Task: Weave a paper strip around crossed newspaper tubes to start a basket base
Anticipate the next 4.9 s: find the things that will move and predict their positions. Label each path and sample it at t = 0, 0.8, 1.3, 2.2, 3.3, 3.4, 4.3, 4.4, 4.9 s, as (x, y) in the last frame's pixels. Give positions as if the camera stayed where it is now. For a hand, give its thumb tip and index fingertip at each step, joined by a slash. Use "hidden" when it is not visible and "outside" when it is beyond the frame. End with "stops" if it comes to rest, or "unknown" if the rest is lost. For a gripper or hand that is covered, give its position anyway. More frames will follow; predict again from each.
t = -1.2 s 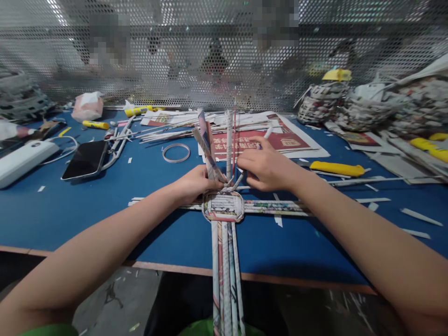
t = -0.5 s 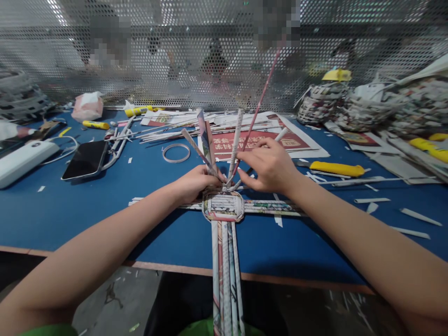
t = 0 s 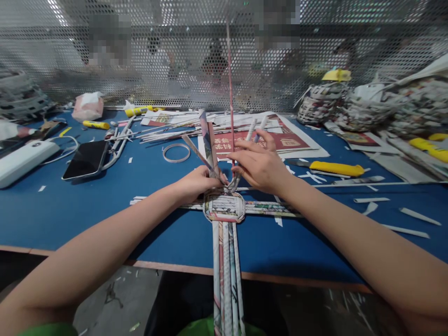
thin red paper weaving strip: (231, 103) (243, 135) (292, 146) (314, 162) (317, 160) (317, 160) (249, 154) (260, 159) (283, 114)
right hand: (233, 166)/(228, 159) (238, 175)/(239, 176) (241, 176)/(240, 177) (239, 181)/(235, 190) (235, 180)/(240, 179) (237, 179)/(242, 183) (254, 179)/(240, 170) (252, 178)/(234, 164) (243, 170)/(245, 164)

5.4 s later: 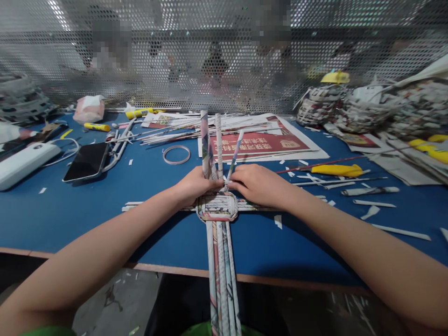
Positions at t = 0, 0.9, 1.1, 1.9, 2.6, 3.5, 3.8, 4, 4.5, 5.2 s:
thin red paper weaving strip: (311, 166) (329, 182) (338, 190) (342, 212) (320, 181) (325, 191) (319, 186) (303, 176) (309, 180) (308, 181)
left hand: (226, 182)/(222, 179) (230, 181)/(225, 178) (225, 181)/(222, 179) (220, 174)/(203, 135) (215, 185)/(220, 162) (222, 192)/(226, 175) (222, 192)/(226, 181) (221, 193)/(227, 185) (219, 195)/(228, 185) (212, 187)/(210, 190)
right hand: (228, 183)/(232, 186) (227, 184)/(232, 194) (223, 182)/(230, 192) (222, 188)/(226, 195) (224, 185)/(225, 190) (223, 184)/(226, 192) (225, 185)/(226, 188) (228, 187)/(226, 190) (236, 189)/(234, 198) (231, 191)/(213, 190)

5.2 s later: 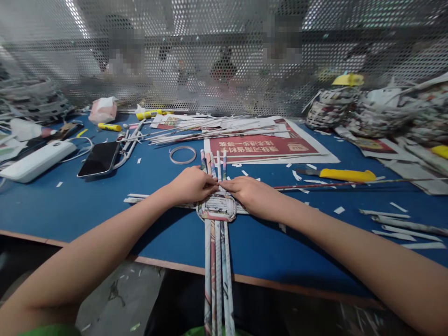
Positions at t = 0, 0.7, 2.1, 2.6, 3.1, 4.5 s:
cross-shaped woven newspaper tube base: (217, 207) (215, 205) (205, 194) (204, 195) stops
thin red paper weaving strip: (315, 185) (314, 186) hidden hidden (250, 191) (250, 191)
left hand: (217, 187)/(214, 190) (211, 170)/(208, 171) (207, 172)/(197, 178) (219, 153)/(215, 154) (215, 139)/(217, 150) (218, 141)/(217, 153)
right hand: (235, 193)/(218, 191) (241, 196)/(238, 206) (226, 205)/(225, 200) (220, 202)/(230, 196) (223, 141)/(219, 140) (217, 138)/(223, 134)

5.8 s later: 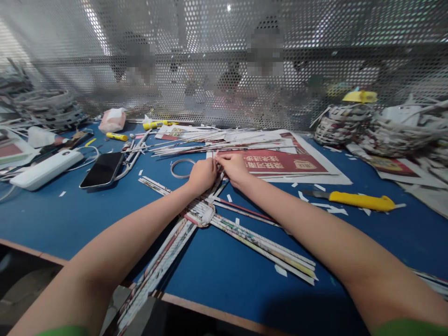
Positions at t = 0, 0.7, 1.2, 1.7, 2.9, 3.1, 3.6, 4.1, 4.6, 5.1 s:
thin roll of tape: (183, 168) (183, 168) (183, 168) (183, 168) (175, 169) (176, 167) (215, 153) (211, 159) (220, 152) (214, 151)
left hand: (216, 160)/(216, 168) (221, 161)/(221, 170) (222, 158)/(222, 171) (220, 164)/(218, 164) (195, 170)/(192, 165) (189, 169)/(192, 163) (216, 163)/(214, 157) (213, 171)/(210, 163) (218, 159)/(221, 161) (214, 163)/(216, 164)
right hand: (214, 156)/(214, 162) (215, 156)/(219, 155) (219, 159)/(221, 156) (219, 159)/(220, 155) (219, 166)/(220, 170) (219, 166)/(220, 169) (221, 168)/(222, 170) (216, 167)/(220, 168) (222, 169)/(222, 171) (225, 167)/(222, 167)

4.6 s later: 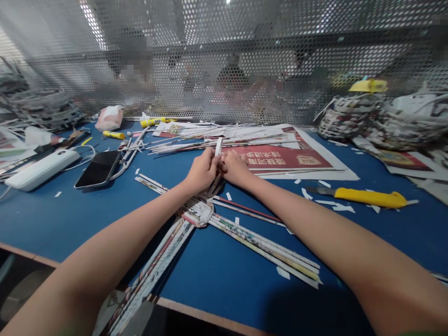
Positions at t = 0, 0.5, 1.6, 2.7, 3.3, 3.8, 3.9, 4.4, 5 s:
thin roll of tape: (218, 148) (213, 148) (208, 153) (210, 152) (211, 152) (211, 153) (211, 153) (212, 152) (205, 156)
left hand: (216, 155)/(219, 158) (213, 160)/(214, 161) (216, 166)/(221, 155) (221, 168)/(223, 168) (225, 169)/(227, 165) (222, 170)/(222, 171) (222, 170)/(222, 171) (223, 168)/(220, 168) (220, 168)/(218, 169)
right hand: (221, 166)/(221, 169) (225, 164)/(221, 164) (224, 157)/(219, 155) (225, 154)/(223, 155) (230, 143)/(233, 142) (227, 150)/(227, 148) (226, 151)/(226, 144) (222, 153)/(225, 142) (219, 159)/(221, 148)

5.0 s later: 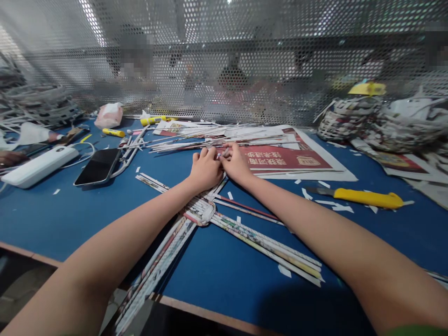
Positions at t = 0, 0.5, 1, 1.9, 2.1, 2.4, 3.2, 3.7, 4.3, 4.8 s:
thin roll of tape: (208, 155) (202, 158) (200, 160) hidden hidden hidden (189, 158) stops
left hand: (222, 167)/(219, 168) (216, 162)/(218, 158) (213, 161)/(215, 159) (212, 159)/(212, 163) (213, 160)/(213, 164) (213, 161)/(213, 165) (216, 171)/(216, 173) (219, 166)/(214, 167) (218, 159)/(213, 163) (220, 156)/(221, 157)
right hand: (221, 158)/(223, 148) (217, 161)/(221, 152) (218, 158)/(221, 154) (217, 160)/(215, 158) (217, 161)/(216, 160) (218, 162)/(216, 161) (225, 157)/(218, 147) (228, 157)/(227, 137) (220, 153)/(227, 127) (221, 149)/(236, 127)

